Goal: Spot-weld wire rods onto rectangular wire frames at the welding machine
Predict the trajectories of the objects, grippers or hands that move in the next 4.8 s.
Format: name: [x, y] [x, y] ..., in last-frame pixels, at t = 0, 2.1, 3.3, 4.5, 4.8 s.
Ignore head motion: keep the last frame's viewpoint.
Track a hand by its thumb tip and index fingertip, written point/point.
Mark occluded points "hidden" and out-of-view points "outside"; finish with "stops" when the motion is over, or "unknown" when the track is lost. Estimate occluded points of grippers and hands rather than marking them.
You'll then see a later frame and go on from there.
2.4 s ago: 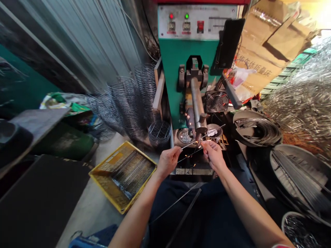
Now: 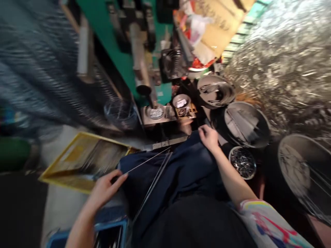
rectangular wire frame: [147, 165] hidden [177, 148] [179, 147] [175, 154]
straight wire rod: hidden [241, 127] [170, 150] [171, 151] [166, 159]
right hand: [201, 130]/[200, 130] [239, 138]/[236, 137] [186, 181]/[173, 168] [191, 186]/[174, 172] [186, 192]/[168, 177]

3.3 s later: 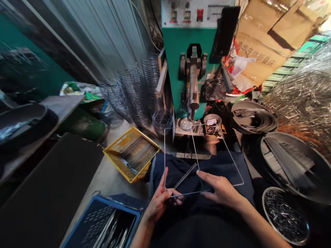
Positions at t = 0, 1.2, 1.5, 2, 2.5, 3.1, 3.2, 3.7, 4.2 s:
rectangular wire frame: [199, 161] [202, 162] [197, 168] [199, 167] [201, 165] [204, 163] [204, 163] [204, 160] [204, 159]
straight wire rod: [197, 157] [198, 158] [193, 163] [195, 163] [197, 162] [201, 161] [201, 161] [202, 158] [202, 157]
left hand: [173, 190]/[166, 171] [171, 196]/[165, 174] [168, 203]/[163, 183] [171, 202]/[164, 180] [171, 203]/[164, 179] [173, 203]/[166, 178] [174, 203]/[167, 177] [174, 200]/[167, 174] [174, 198]/[165, 174]
right hand: [206, 193]/[196, 174] [210, 199]/[198, 177] [205, 202]/[193, 179] [202, 196]/[193, 176] [209, 201]/[198, 180] [215, 203]/[202, 181] [216, 202]/[203, 181] [215, 199]/[203, 179] [214, 196]/[203, 176]

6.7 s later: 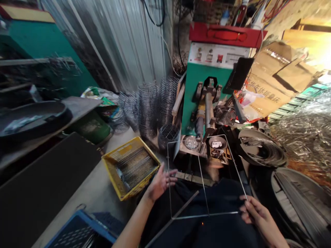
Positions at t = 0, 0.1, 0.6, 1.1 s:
rectangular wire frame: [205, 179] [205, 189] [218, 174] [207, 164]
straight wire rod: [203, 182] [203, 190] [210, 176] hidden
left hand: [167, 172]/[166, 162] [161, 162]/[166, 158] [171, 160]/[176, 166] [191, 172]/[191, 173]
right hand: [245, 201]/[241, 197] [252, 214]/[247, 211] [256, 198]/[250, 194] unknown

